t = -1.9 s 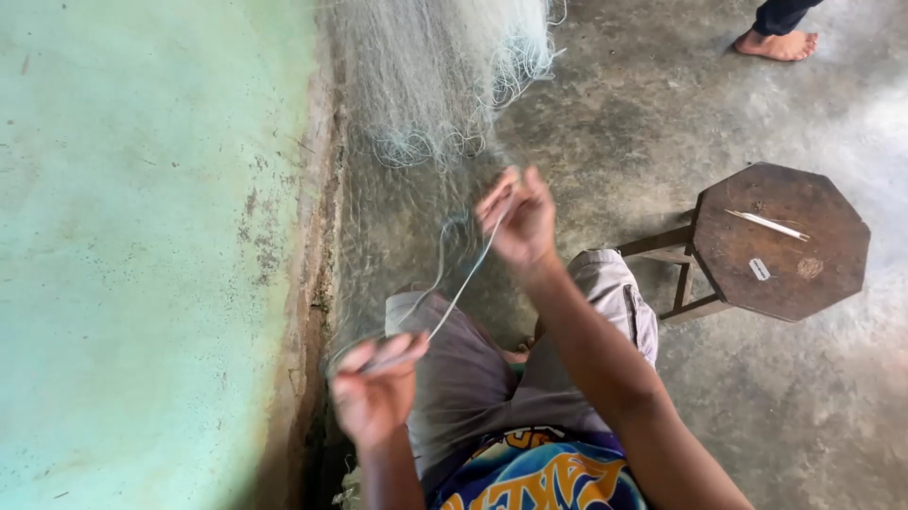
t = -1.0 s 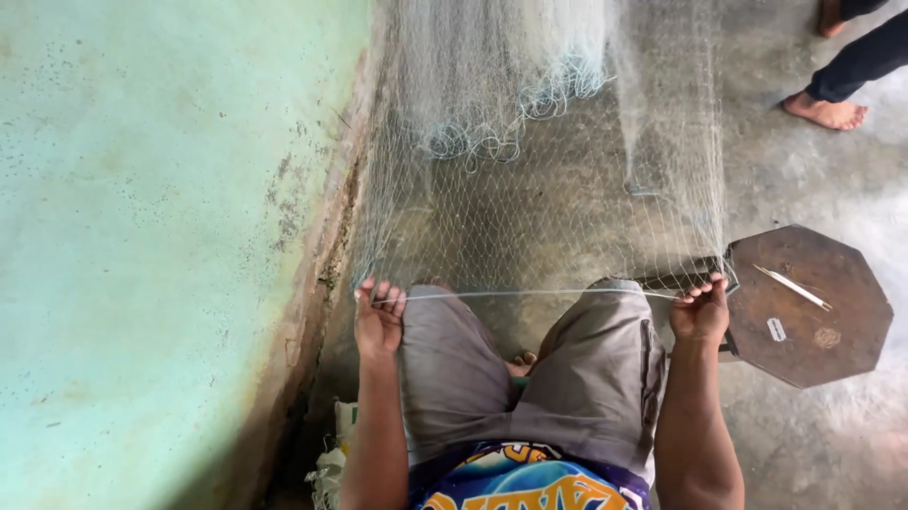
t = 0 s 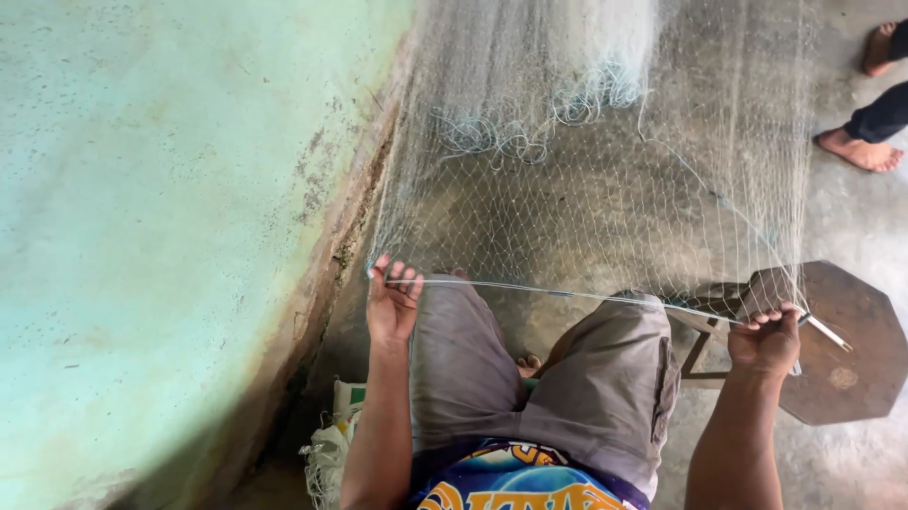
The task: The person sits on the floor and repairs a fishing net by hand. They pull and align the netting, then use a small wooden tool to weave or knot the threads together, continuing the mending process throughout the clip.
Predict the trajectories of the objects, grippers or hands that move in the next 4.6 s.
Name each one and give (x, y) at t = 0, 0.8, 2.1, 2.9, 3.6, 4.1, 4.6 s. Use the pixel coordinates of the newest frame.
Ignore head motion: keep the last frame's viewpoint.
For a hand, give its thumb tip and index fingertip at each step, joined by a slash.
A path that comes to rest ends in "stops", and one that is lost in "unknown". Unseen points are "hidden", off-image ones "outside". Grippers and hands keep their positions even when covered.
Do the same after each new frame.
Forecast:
white fishing net with blue edge cord: (575, 144) (588, 106) (577, 151) (574, 158) (574, 154) (588, 112) (593, 111)
left hand: (371, 271)/(386, 261) (486, 269)/(517, 280) (381, 281)/(385, 284) (363, 292)/(368, 284) (325, 284)/(332, 278) (496, 278)/(541, 291) (341, 433)/(389, 413)
right hand: (794, 307)/(787, 306) (634, 294)/(617, 293) (781, 292)/(760, 290) (784, 293)/(762, 291) (746, 305)/(727, 293) (615, 288)/(592, 283) (700, 179)/(679, 182)

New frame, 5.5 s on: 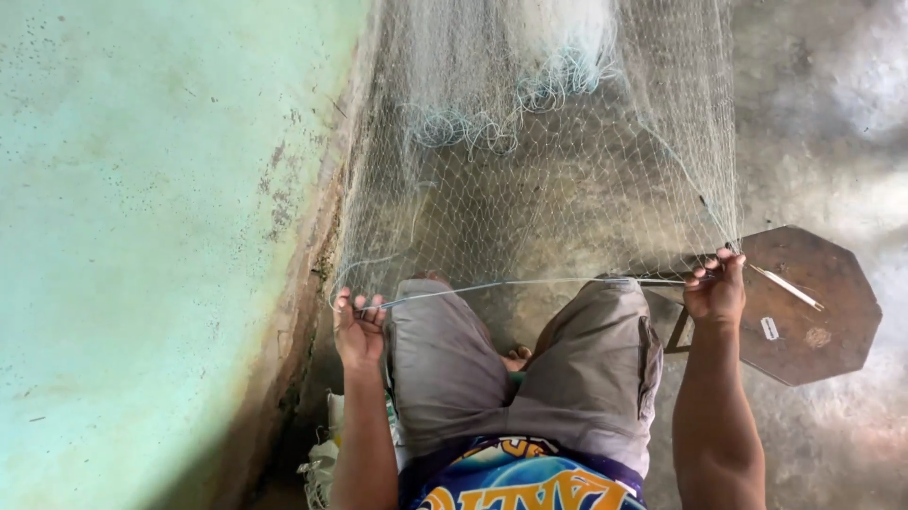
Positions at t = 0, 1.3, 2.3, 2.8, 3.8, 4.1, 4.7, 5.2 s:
white fishing net with blue edge cord: (539, 139) (509, 151) (526, 146) (533, 120) (511, 111) (551, 102) (582, 71) (535, 100)
left hand: (341, 300)/(347, 292) (308, 301)/(315, 291) (268, 281)/(275, 274) (485, 284)/(514, 300) unknown
right hand: (743, 253)/(721, 250) (753, 249)/(731, 251) (702, 272)/(683, 263) (594, 277)/(576, 274) (875, 127)/(889, 138) outside outside (691, 251)/(669, 247)

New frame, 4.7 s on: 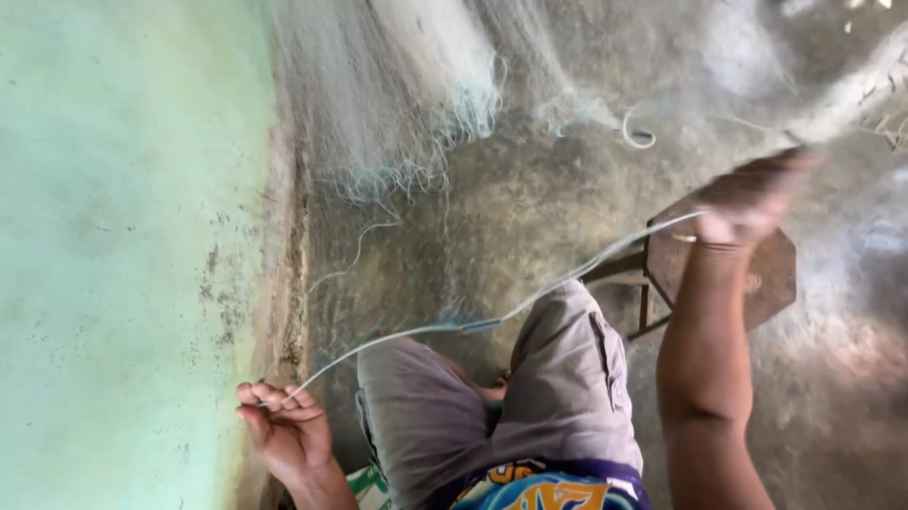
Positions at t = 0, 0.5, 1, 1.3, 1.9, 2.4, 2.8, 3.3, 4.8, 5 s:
white fishing net with blue edge cord: (433, 135) (408, 165) (410, 192) (441, 199) (456, 199) (469, 183) (480, 169) (487, 183) (465, 201) (458, 206)
left hand: (246, 412)/(252, 393) (233, 431)/(248, 417) (233, 414)/(239, 400) (309, 397)/(316, 383) (324, 408)/(334, 392) (329, 400)/(339, 386) (351, 390)/(361, 379) (369, 383)/(375, 370) (316, 396)/(295, 403) (289, 398)/(269, 409)
right hand: (778, 149)/(779, 139) (589, 251)/(572, 252) (666, 232)/(667, 225) (659, 257)/(656, 260) (682, 269)/(681, 267) (698, 261)/(695, 257) (730, 241)/(726, 238) (750, 230)/(752, 233) (706, 232)/(709, 241) (681, 251)/(679, 259)

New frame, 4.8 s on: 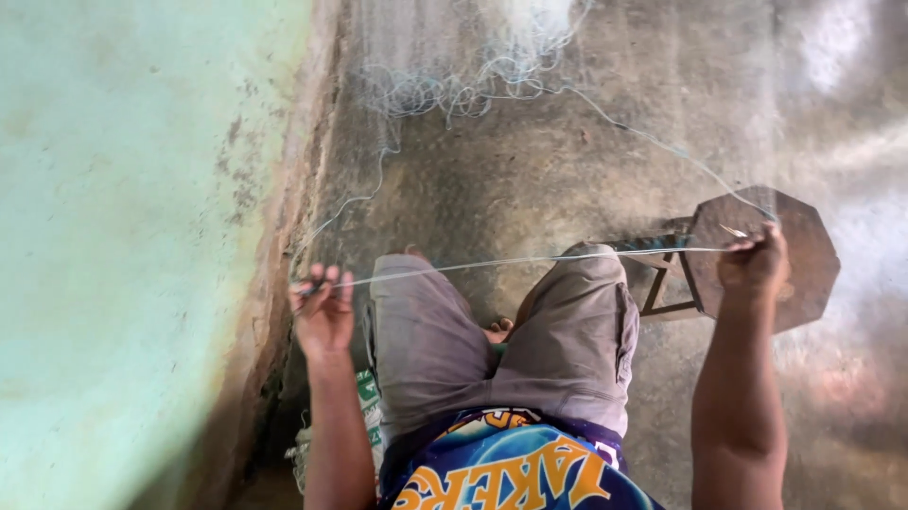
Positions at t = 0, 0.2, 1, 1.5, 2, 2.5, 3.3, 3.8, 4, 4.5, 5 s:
white fishing net with blue edge cord: (532, 120) (525, 124) (517, 127) (493, 95) (475, 113) (508, 115) (506, 124) (505, 125) (500, 124) (505, 125) (514, 127)
left hand: (329, 288)/(306, 290) (300, 283)/(280, 289) (249, 261)/(229, 259) (460, 262)/(497, 269) (309, 431)/(380, 423) (292, 293)/(300, 286) (295, 287)/(307, 280) (255, 289)/(267, 281) (245, 291)/(258, 281) (254, 290)/(267, 281) (244, 280)/(255, 274)
right hand: (767, 221)/(768, 231) (736, 234)/(733, 242) (686, 257)/(683, 248) (519, 265)/(507, 264) (572, 141)/(539, 147) (725, 209)/(708, 211) (707, 215)/(690, 219) (683, 220)/(666, 219) (675, 225)/(658, 220) (682, 231)/(665, 225) (681, 228)/(665, 223)

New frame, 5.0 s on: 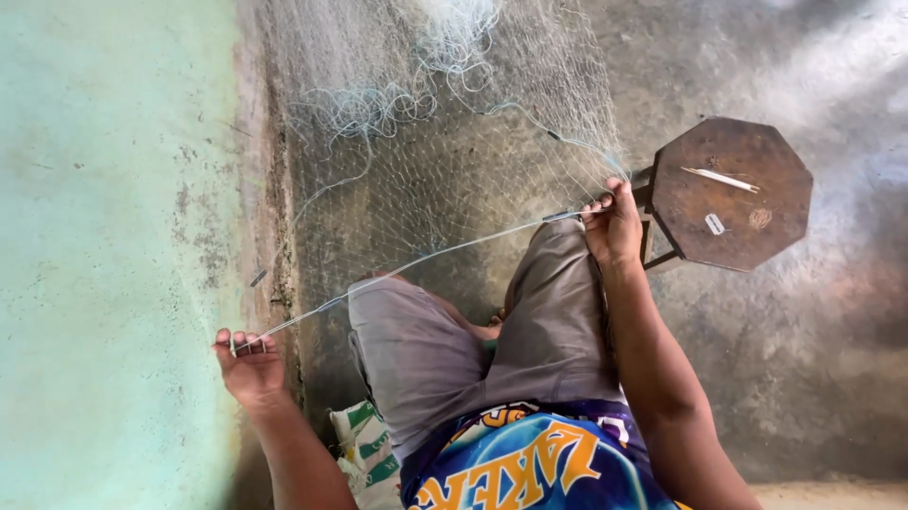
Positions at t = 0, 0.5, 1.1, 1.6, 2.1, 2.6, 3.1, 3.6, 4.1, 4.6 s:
white fishing net with blue edge cord: (433, 127) (426, 139) (426, 137) (388, 116) (360, 151) (410, 130) (411, 121) (418, 123) (397, 107) (402, 115)
left hand: (214, 343)/(222, 334) (210, 337)/(221, 328) (212, 325)/(224, 315) (397, 284)/(427, 275) (226, 457)/(249, 433) (278, 316)/(287, 302) (291, 301)/(306, 289) (357, 286)/(350, 280) (269, 308)/(277, 306) (242, 306)/(250, 303)
right hand: (628, 183)/(611, 182) (635, 183)/(618, 181) (638, 186)/(619, 184) (447, 265)/(433, 266) (549, 114)/(528, 120) (614, 186)/(594, 185) (611, 178)/(591, 179) (613, 167)/(593, 169) (591, 183)/(571, 185) (578, 191)/(557, 193)

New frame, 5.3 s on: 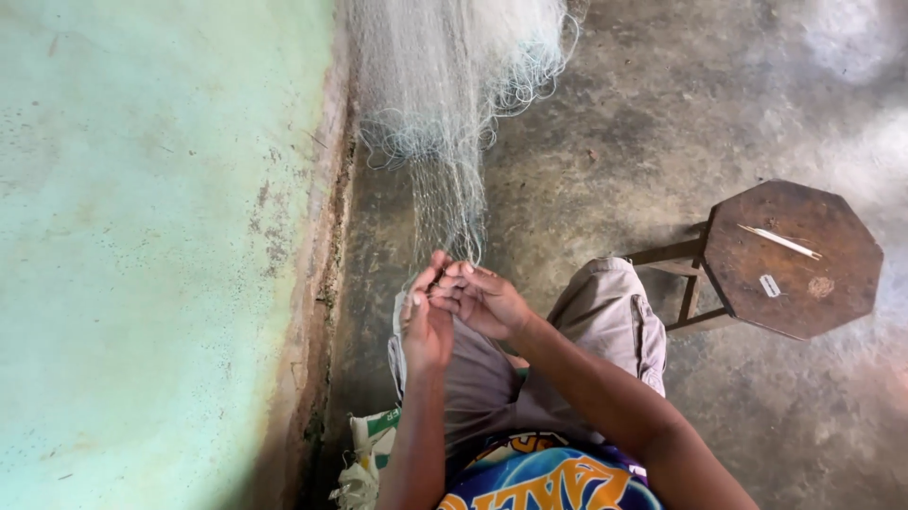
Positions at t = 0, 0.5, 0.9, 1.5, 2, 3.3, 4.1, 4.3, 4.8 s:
white fishing net with blue edge cord: (451, 113) (439, 136) (497, 131) (508, 157) (500, 169) (494, 163) (500, 160) (514, 151) (484, 132)
left hand: (420, 294)/(434, 267) (187, 469)/(195, 454) (305, 312)/(311, 306) (293, 311)/(301, 305) (256, 317)/(264, 308) (280, 313)/(289, 303) (374, 274)/(369, 275) (330, 272)/(332, 267) (520, 243)/(564, 252)
right hand: (468, 263)/(449, 266) (695, 127)/(681, 130) (740, 227)/(728, 232) (711, 247)/(699, 248) (685, 248)/(673, 246) (700, 251)/(700, 254) (751, 225)/(753, 228) (732, 237)/(740, 245) (593, 288)/(585, 290)

